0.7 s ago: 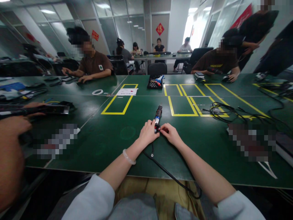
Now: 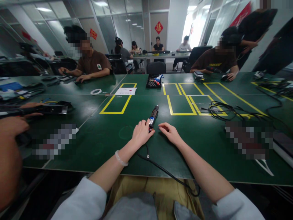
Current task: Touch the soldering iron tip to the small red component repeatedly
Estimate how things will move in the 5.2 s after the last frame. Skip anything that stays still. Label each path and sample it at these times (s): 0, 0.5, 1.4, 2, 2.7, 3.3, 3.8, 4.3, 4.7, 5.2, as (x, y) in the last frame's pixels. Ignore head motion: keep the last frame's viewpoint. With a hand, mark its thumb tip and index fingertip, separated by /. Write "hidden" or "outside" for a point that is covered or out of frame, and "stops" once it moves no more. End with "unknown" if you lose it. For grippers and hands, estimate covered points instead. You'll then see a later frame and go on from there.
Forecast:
black corded soldering iron with blue label: (152, 119) (105, 125) (86, 128) (86, 128) (86, 128) (86, 128) (86, 128) (86, 130) (115, 122) (154, 120)
left hand: (154, 131)/(150, 120) (105, 135)/(100, 128) (106, 128)/(105, 127) (158, 126)/(159, 125) (158, 132)/(157, 128) (157, 132)/(156, 130) (102, 133)/(98, 127) (92, 141)/(87, 134) (122, 135)/(116, 127) (158, 135)/(154, 123)

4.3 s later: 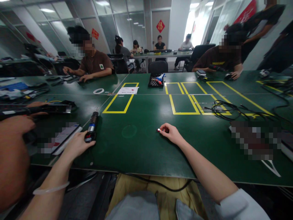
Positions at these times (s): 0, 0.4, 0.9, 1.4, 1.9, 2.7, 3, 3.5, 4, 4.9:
black corded soldering iron with blue label: (92, 128) (121, 121) (160, 119) (161, 118) (150, 119) (93, 127) (95, 126) stops
left hand: (97, 139)/(91, 132) (126, 134)/(120, 125) (161, 134)/(158, 122) (164, 131)/(159, 120) (149, 132)/(145, 120) (92, 138)/(87, 133) (100, 133)/(98, 132) (160, 129)/(162, 123) (161, 125)/(161, 128) (160, 132)/(160, 128)

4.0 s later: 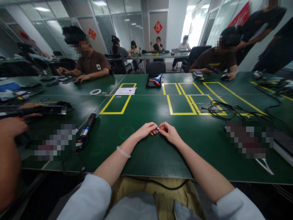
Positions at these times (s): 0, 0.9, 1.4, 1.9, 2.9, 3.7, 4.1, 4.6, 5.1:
black corded soldering iron with blue label: (86, 131) (86, 131) (86, 131) (116, 126) (154, 120) (153, 119) (119, 124) (84, 129) (81, 131)
left hand: (158, 126)/(158, 129) (157, 133)/(157, 129) (107, 133)/(102, 125) unknown

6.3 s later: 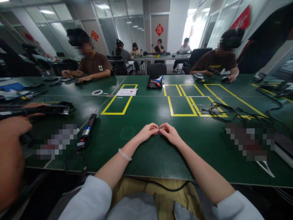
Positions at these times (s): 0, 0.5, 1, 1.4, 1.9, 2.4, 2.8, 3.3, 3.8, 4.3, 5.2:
black corded soldering iron with blue label: (87, 131) (87, 131) (87, 131) (87, 131) (87, 131) (113, 126) (132, 122) (158, 120) (156, 119) (150, 120) (94, 125)
left hand: (160, 131)/(159, 129) (159, 133)/(158, 129) (159, 131)/(158, 129) (157, 131)/(157, 129) (98, 136)/(92, 128) unknown

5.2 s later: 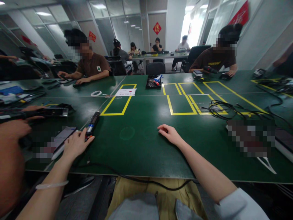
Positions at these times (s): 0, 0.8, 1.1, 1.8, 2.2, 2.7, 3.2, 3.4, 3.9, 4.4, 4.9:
black corded soldering iron with blue label: (91, 126) (82, 127) (82, 127) (82, 127) (82, 127) (82, 127) (88, 126) (90, 125) (134, 119) (155, 120) (156, 119)
left hand: (93, 136)/(88, 129) (141, 123)/(144, 121) (160, 127)/(162, 122) (158, 131)/(157, 128) (157, 132)/(157, 128) (106, 132)/(100, 122) unknown

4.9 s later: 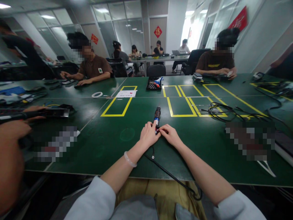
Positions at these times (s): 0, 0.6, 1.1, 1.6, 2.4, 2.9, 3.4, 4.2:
black corded soldering iron with blue label: (157, 121) (145, 121) (103, 127) (92, 129) (90, 131) stops
left hand: (160, 132)/(157, 121) (147, 132)/(143, 121) (105, 136)/(100, 128) (93, 140)/(87, 136) (158, 128)/(157, 126) (158, 130)/(157, 130) (157, 132)/(157, 130) (91, 143)/(86, 135)

